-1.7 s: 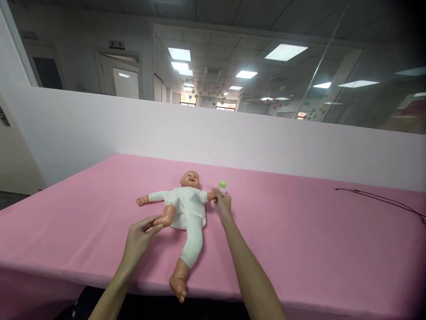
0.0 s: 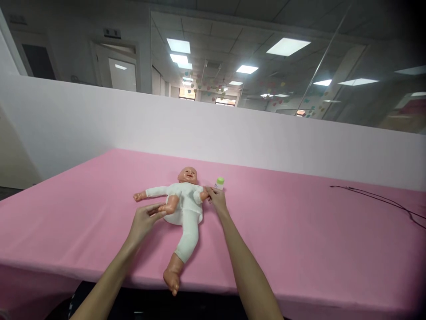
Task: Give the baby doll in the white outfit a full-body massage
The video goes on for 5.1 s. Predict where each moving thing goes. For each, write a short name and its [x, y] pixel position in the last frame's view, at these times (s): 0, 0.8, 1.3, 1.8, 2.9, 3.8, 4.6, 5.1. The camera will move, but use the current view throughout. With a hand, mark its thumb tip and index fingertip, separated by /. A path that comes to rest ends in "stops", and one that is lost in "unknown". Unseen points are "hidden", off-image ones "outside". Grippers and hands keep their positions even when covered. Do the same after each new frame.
left hand: [169, 211]/[169, 205] [150, 249]/[152, 249] [151, 199]/[147, 197] [158, 180]/[157, 181] [159, 178]/[161, 183] [162, 179]/[164, 184] [155, 179]/[157, 187] [179, 191]/[180, 187]
right hand: [206, 185]/[207, 195] [227, 184]/[223, 185] [182, 276]/[197, 253] [213, 268]/[215, 255] [186, 290]/[187, 267] [186, 265]/[188, 246] [188, 298]/[189, 270] [187, 220]/[189, 210]

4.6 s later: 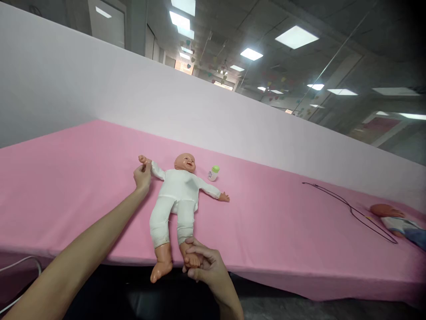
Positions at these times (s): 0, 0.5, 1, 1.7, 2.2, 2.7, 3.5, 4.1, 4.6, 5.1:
left hand: [151, 161]/[152, 170] [177, 176]/[177, 172] [161, 163]/[161, 167] [150, 161]/[151, 168] [174, 172]/[173, 170] [169, 167]/[169, 169] [166, 164]/[166, 168] [153, 160]/[152, 169] [178, 179]/[177, 178] [160, 161]/[160, 167]
right hand: [188, 279]/[187, 253] [189, 208]/[189, 197] [192, 251]/[192, 231] [188, 280]/[188, 253] [193, 213]/[193, 202] [199, 229]/[197, 216] [196, 239]/[194, 223] [193, 288]/[189, 257] [183, 213]/[184, 203] [192, 255]/[191, 236]

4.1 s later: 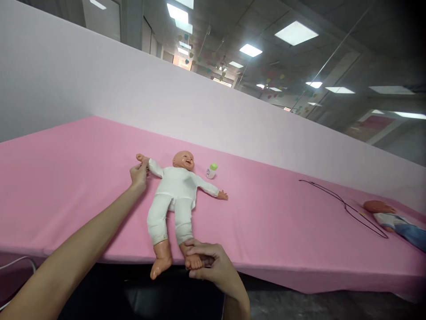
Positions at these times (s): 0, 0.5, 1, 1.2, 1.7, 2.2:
left hand: [150, 157]/[149, 166] [175, 177]/[174, 176] [157, 158]/[157, 164] [176, 178]/[177, 173] [142, 162]/[133, 155] [143, 163]/[143, 159]
right hand: [190, 285]/[186, 254] [180, 211]/[182, 201] [189, 253]/[188, 233] [184, 204]/[185, 194] [197, 311]/[183, 269] [219, 260]/[205, 242]

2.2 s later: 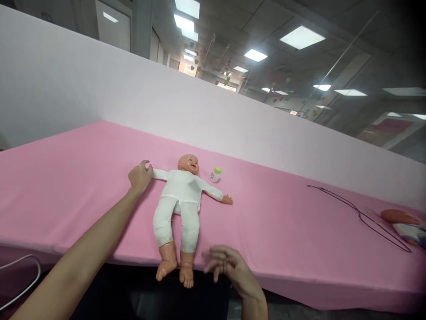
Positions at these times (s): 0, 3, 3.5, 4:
baby doll in white outfit: [180, 195] [174, 211] [176, 210] [178, 208]
right hand: [223, 266]/[209, 247] [190, 185]/[191, 182] unknown

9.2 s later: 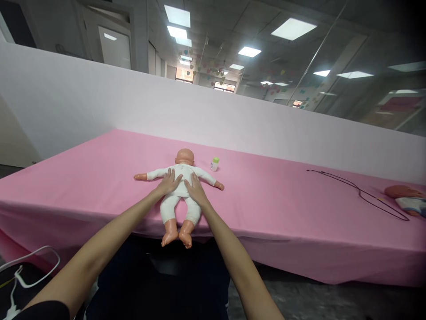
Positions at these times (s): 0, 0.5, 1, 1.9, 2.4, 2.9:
left hand: [183, 177]/[178, 170] [182, 177]/[182, 178] [181, 168]/[181, 170] unknown
right hand: [185, 179]/[191, 172] [186, 185]/[186, 181] [190, 170]/[187, 169] unknown

